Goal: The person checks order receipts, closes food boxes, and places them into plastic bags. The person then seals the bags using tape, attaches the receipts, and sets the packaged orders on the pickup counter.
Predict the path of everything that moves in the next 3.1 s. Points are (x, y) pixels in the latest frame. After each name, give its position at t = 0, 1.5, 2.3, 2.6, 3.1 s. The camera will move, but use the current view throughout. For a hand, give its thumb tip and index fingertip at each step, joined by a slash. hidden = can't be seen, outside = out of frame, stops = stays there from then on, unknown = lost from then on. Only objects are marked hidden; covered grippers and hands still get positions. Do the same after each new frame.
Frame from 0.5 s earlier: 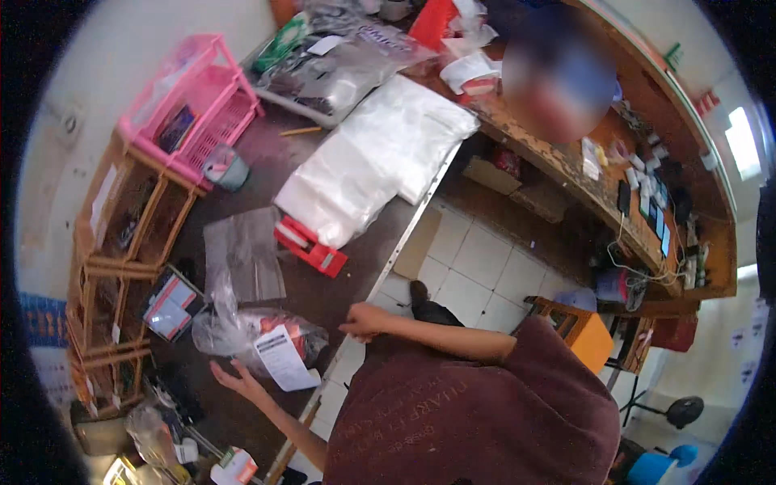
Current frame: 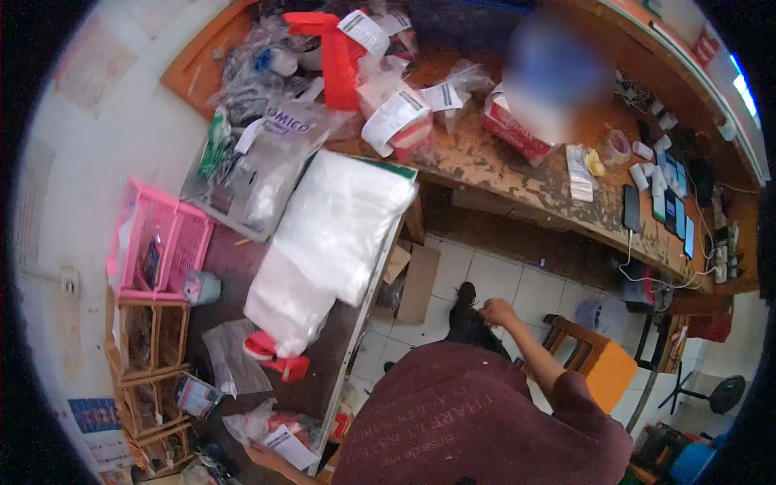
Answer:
clear plastic bag with red food box and receipt: (278, 433) (348, 189) (345, 197) (344, 198) (346, 210)
left hand: (247, 439)/(244, 439) (302, 177)/(307, 193) (321, 197)/(315, 200) (320, 197)/(312, 201) (320, 208)/(309, 212)
right hand: (481, 308)/(487, 312) (513, 117)/(514, 124) (502, 110)/(505, 110) stops

